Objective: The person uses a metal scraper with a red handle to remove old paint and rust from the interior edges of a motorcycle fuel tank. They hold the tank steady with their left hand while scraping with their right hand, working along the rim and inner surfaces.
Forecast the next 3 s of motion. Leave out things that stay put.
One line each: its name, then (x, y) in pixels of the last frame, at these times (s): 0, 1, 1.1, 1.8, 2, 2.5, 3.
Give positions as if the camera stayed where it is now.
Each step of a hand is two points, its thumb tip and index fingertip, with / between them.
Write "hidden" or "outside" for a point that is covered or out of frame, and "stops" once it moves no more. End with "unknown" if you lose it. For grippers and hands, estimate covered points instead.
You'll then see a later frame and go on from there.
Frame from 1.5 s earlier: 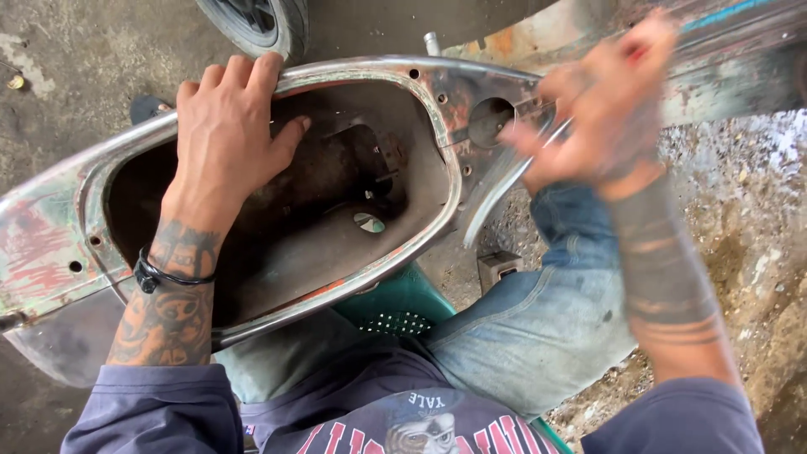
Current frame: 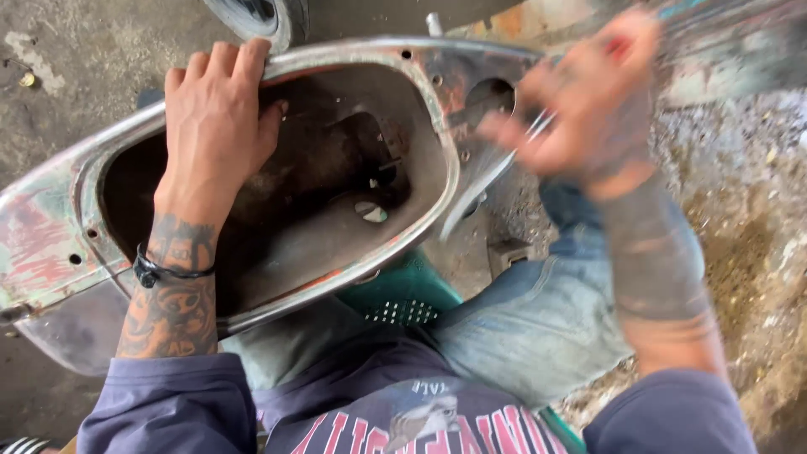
metal scraper with red handle: (527, 136) (485, 182) (577, 73) (538, 118) (480, 165) (527, 106) (518, 119)
left hand: (273, 104)/(255, 49) (269, 107)/(248, 47) (272, 108)/(251, 54) (353, 68)/(314, 45) (349, 61)/(311, 42) (344, 59)/(311, 33) (343, 60)/(304, 43)
right hand: (483, 131)/(541, 105) (465, 148)/(516, 125) (518, 96)/(575, 87) (487, 115)/(545, 95) (464, 126)/(515, 109) (505, 105)/(548, 91) (487, 110)/(528, 111)

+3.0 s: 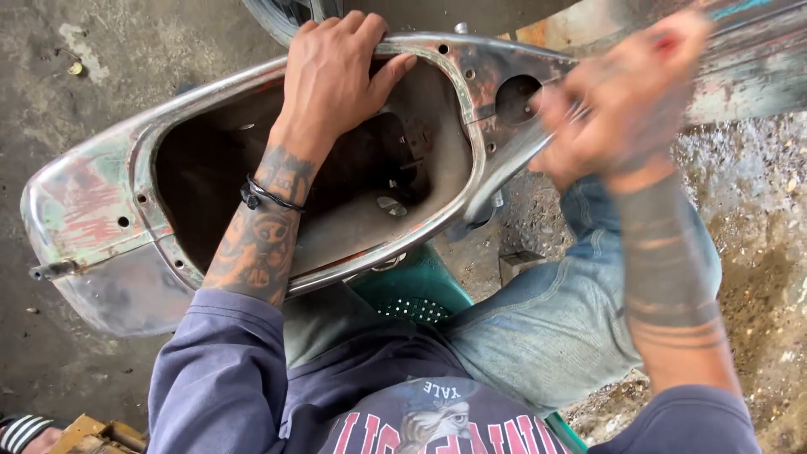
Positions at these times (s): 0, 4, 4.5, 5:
metal scraper with red handle: (564, 122) (571, 114) (545, 174) (577, 113)
right hand: (536, 112)/(572, 117) (560, 85)/(589, 105) (620, 57)/(628, 86) (507, 122)/(531, 145)

